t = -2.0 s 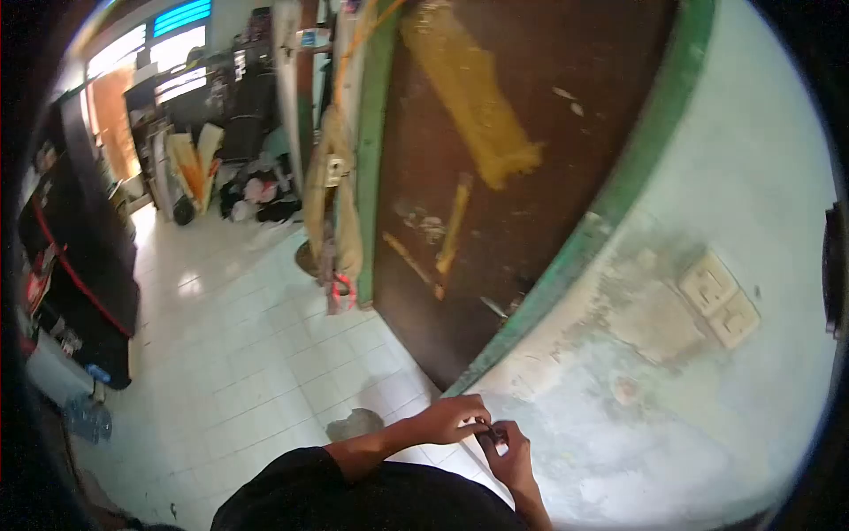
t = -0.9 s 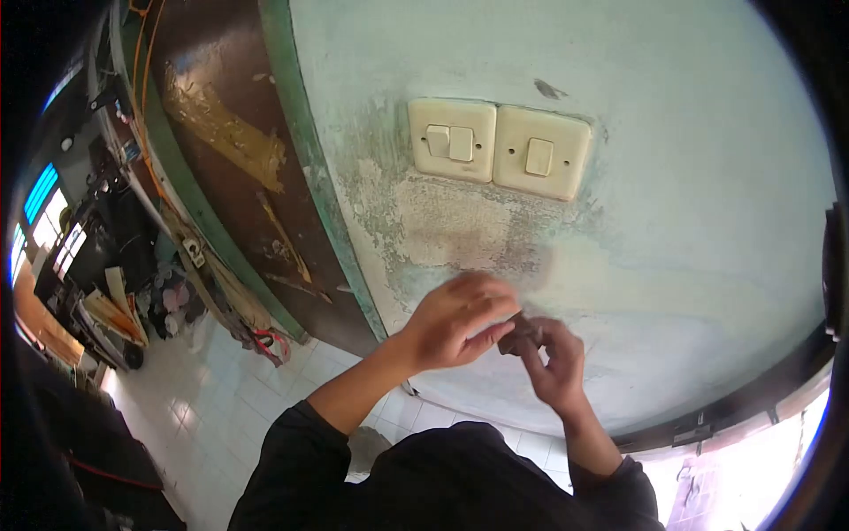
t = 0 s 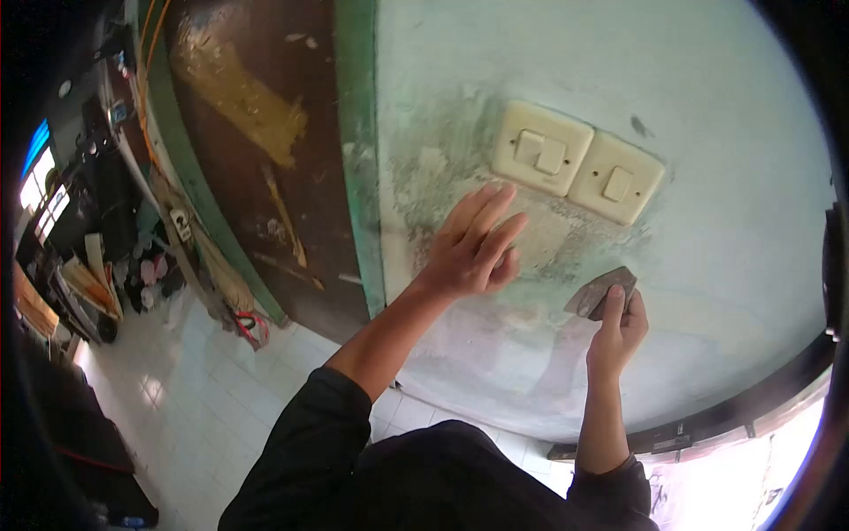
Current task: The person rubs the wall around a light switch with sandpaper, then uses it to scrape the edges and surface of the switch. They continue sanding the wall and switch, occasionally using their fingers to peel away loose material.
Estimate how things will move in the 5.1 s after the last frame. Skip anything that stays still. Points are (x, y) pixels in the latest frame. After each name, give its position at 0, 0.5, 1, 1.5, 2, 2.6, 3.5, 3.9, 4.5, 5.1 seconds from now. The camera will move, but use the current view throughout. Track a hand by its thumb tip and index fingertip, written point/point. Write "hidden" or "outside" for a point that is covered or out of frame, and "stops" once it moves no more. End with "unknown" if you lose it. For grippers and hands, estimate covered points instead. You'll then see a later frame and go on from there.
folded gray-brown sandpaper: (601, 293) (510, 331) (356, 321) (421, 219) (546, 190) (526, 176) (521, 195) (537, 198) (555, 200) (541, 200)
left hand: (511, 246)/(522, 213) (506, 339)/(505, 328) (359, 313)/(368, 314) (427, 234)/(406, 207) (553, 230)/(535, 192) (588, 233)/(525, 189) (586, 238)/(528, 200) (581, 237)/(523, 197) (583, 240)/(535, 196) (574, 239)/(520, 196)
right hand: (617, 287)/(602, 290) (518, 321)/(514, 322) (594, 266)/(599, 250) (705, 299)/(721, 287) (698, 307)/(717, 295) (697, 312)/(715, 298) (699, 312)/(716, 298) (709, 299)/(715, 294) (707, 303)/(710, 298) (699, 312)/(713, 295)

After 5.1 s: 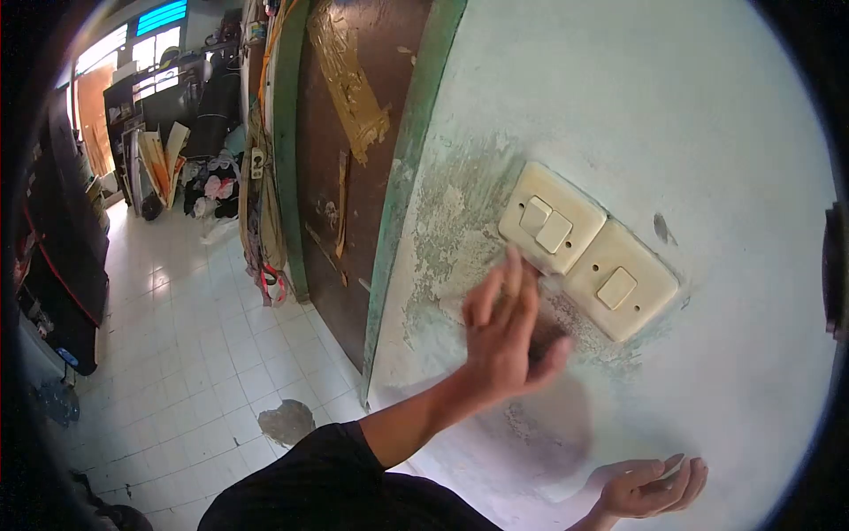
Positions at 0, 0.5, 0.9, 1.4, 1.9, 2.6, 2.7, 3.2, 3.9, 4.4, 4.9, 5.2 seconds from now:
folded gray-brown sandpaper: (545, 280) (506, 255) (581, 310) (577, 329) (568, 340) (542, 306) (561, 309) (556, 316) (565, 320) (567, 308) (532, 287) (538, 293)
left hand: (564, 334)/(526, 268) (554, 321)/(509, 259) (588, 361)/(560, 292) (569, 370)/(567, 326) (533, 348)/(549, 346) (540, 233)/(586, 184) (529, 244)/(578, 191) (526, 249)/(574, 195) (520, 236)/(569, 191) (510, 222)/(561, 186) (507, 226)/(557, 197) (499, 220)/(556, 199)
right hand: (668, 469)/(691, 457) (667, 470)/(690, 461) (669, 469)/(690, 460) (669, 469)/(690, 461) (551, 408)/(573, 392) (542, 299)/(560, 298) (552, 295)/(565, 297) (556, 296)/(556, 298) (556, 292)/(565, 292) (564, 286)/(572, 287) (542, 282)/(543, 288) (540, 284)/(540, 290)

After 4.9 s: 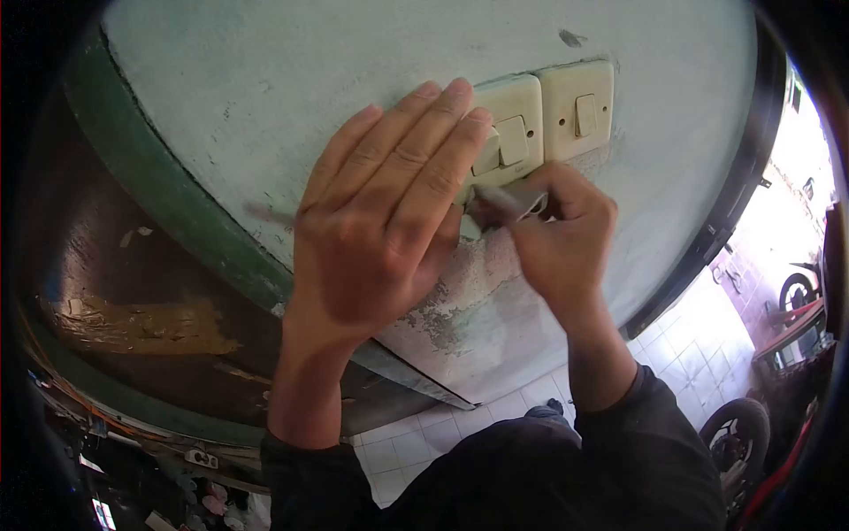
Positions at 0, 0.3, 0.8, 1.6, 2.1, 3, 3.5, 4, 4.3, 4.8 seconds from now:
folded gray-brown sandpaper: (505, 204) (518, 201) (535, 192) (541, 190) (513, 202) (498, 209) (553, 186) (492, 211) (491, 214) (539, 194)
left hand: (446, 200)/(483, 118) (433, 207)/(485, 122) (411, 210)/(481, 118) (423, 212)/(483, 121) (446, 187)/(478, 120) (431, 185)/(483, 126) (422, 177)/(475, 121) (428, 186)/(481, 130) (431, 185)/(479, 129) (429, 183)/(470, 131)
right hand: (504, 191)/(513, 192) (507, 194)/(518, 196) (496, 185)/(511, 186) (512, 181)/(523, 183) (497, 192)/(512, 198) (505, 199)/(514, 195) (517, 185)/(533, 181) (503, 211)/(512, 208) (505, 214)/(511, 199) (528, 202)/(536, 185)

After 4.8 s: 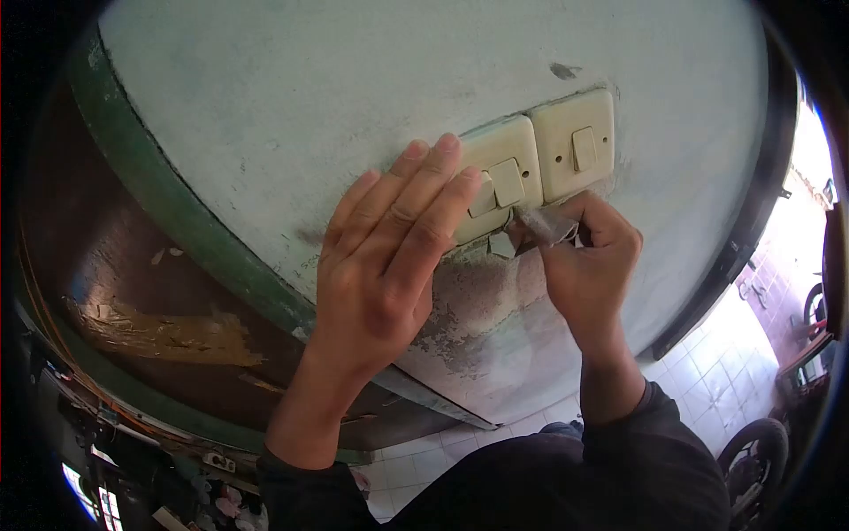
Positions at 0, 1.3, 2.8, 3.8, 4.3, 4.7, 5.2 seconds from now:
folded gray-brown sandpaper: (545, 226) (608, 238) (679, 243) (608, 302) (621, 306) (584, 296) (651, 150)
left hand: (430, 223)/(465, 173) (445, 246)/(475, 183) (587, 289)/(574, 238) (621, 315)/(611, 315) (634, 323)/(632, 313) (630, 335)/(608, 296) (523, 256)/(531, 213)
right hand: (535, 234)/(542, 216) (583, 224)/(604, 247) (689, 239)/(682, 233) (617, 325)/(615, 295) (623, 329)/(630, 303) (601, 306)/(589, 288) (651, 191)/(679, 157)

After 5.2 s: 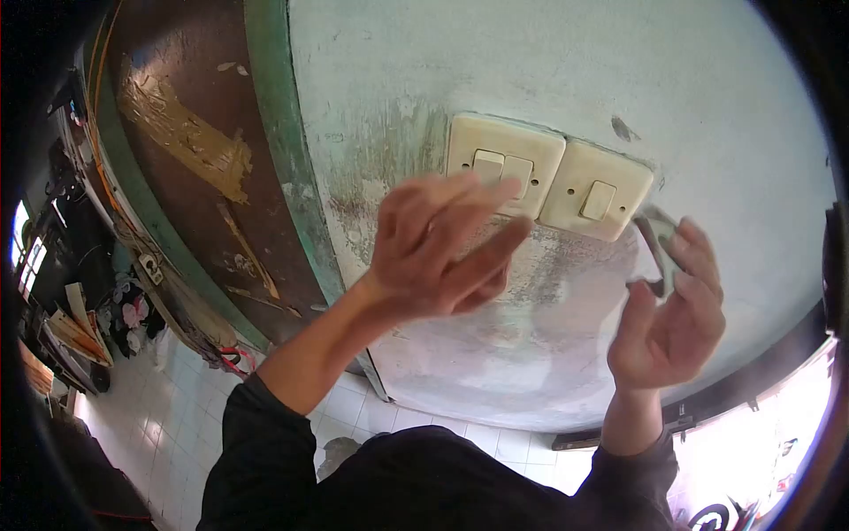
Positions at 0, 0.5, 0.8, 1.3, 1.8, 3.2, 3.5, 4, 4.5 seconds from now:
folded gray-brown sandpaper: (657, 243) (557, 153) (556, 148) (547, 145) (539, 160) (790, 203) (734, 288) (695, 313) (614, 315)
left hand: (498, 251)/(525, 219) (490, 216)/(511, 184) (498, 210)/(510, 187) (488, 219)/(512, 189) (487, 213)/(514, 185) (487, 213)/(516, 176) (517, 233)/(542, 179) (551, 252)/(544, 164) (585, 379)/(609, 329)
right hand: (634, 276)/(677, 265) (557, 201)/(555, 176) (557, 205)/(555, 184) (551, 200)/(557, 185) (557, 203)/(556, 189) (765, 232)/(777, 218) (720, 310)/(725, 300) (695, 320)/(703, 314) (610, 336)/(608, 333)

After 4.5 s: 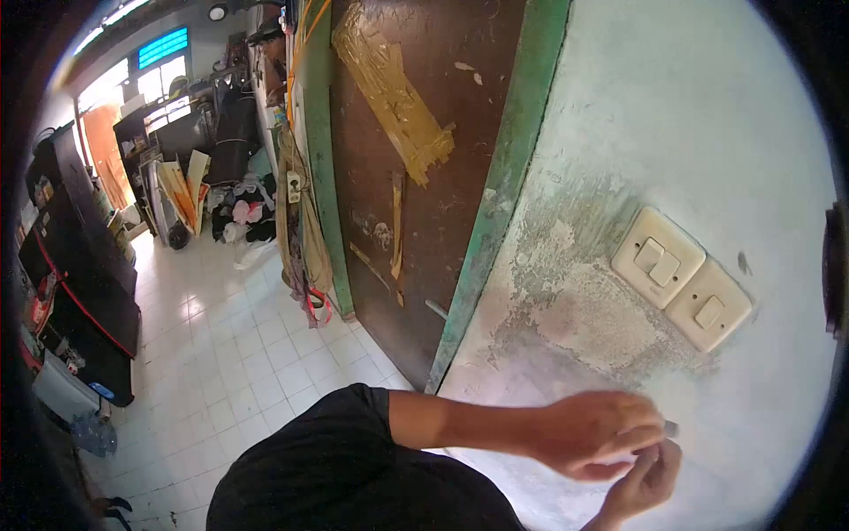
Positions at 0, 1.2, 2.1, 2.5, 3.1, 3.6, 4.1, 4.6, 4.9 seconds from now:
folded gray-brown sandpaper: (666, 430) (607, 364) (691, 318) (687, 318) (693, 313) (686, 315) (682, 321) (656, 411) (653, 372)
left hand: (620, 466)/(660, 430) (594, 357)/(604, 339) (628, 302)/(660, 287) (643, 307)/(665, 287) (642, 309)/(666, 291) (638, 303)/(663, 287) (638, 298)/(662, 285) (633, 304)/(653, 279) (627, 295)/(655, 277)
right hand: (653, 446)/(653, 444) (603, 358)/(611, 353) (683, 300)/(685, 304) (681, 298)/(684, 304) (686, 295)/(687, 299) (679, 298)/(682, 301) (673, 304)/(677, 308) (653, 389)/(654, 389) (651, 347)/(663, 347)

